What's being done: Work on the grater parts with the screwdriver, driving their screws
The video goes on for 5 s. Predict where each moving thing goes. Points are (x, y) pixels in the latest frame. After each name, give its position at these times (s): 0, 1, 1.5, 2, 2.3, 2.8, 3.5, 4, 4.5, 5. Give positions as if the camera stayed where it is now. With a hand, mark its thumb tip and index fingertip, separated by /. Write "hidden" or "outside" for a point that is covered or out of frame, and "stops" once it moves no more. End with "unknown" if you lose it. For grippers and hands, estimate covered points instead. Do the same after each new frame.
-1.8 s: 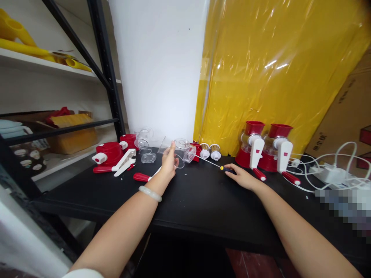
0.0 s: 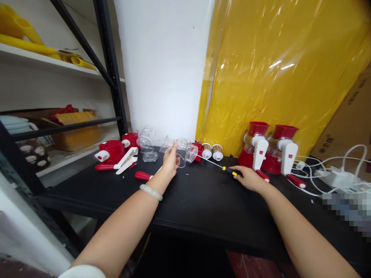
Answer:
long screwdriver with black and yellow handle: (223, 168) (228, 159) (228, 158) (229, 157) (228, 156) (228, 156) (226, 153) stops
left hand: (176, 141)/(175, 147) (169, 140)/(175, 149) (168, 140)/(175, 149) (169, 140)/(175, 149) (169, 140)/(175, 149) (169, 139)/(175, 147) (168, 139)/(175, 145) (170, 139)/(176, 145) (172, 140)/(176, 146) (168, 139)/(174, 146)
right hand: (235, 176)/(228, 169) (243, 154)/(245, 162) (249, 152)/(244, 160) (247, 153)/(247, 162) (252, 151)/(246, 160) (253, 150)/(247, 160) (243, 148)/(243, 155) (245, 149)/(243, 157) (246, 150)/(244, 154) (242, 148)/(240, 156)

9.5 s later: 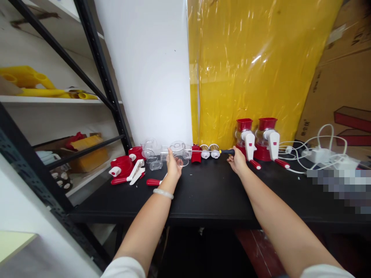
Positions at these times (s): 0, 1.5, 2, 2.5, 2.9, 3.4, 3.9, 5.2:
right hand: (234, 144)/(234, 150) (241, 144)/(234, 150) (240, 146)/(235, 150) (236, 148)/(234, 150) (230, 147)/(233, 152) (233, 146)/(233, 151) stops

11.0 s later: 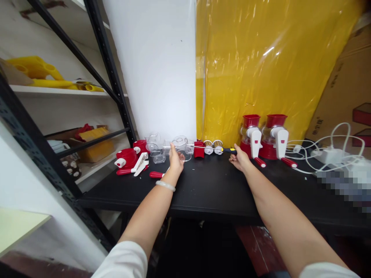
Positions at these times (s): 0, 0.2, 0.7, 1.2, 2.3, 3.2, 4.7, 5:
right hand: (235, 143)/(236, 150) (239, 143)/(236, 147) (237, 141)/(237, 147) (235, 144)/(237, 149) (236, 145)/(236, 150) (240, 145)/(236, 145) (229, 147)/(230, 152) (230, 157)/(231, 150)

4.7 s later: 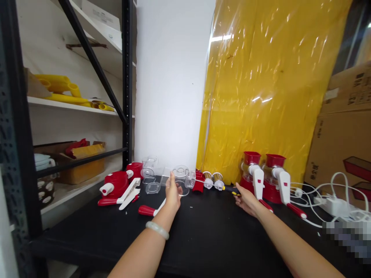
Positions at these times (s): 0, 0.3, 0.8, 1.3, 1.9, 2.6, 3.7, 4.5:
right hand: (233, 184)/(235, 189) (236, 196)/(236, 187) (237, 189)/(239, 196) (241, 186)/(239, 194) (244, 187)/(242, 186) (243, 186)/(242, 191) (246, 185)/(241, 190) (245, 186)/(241, 188)

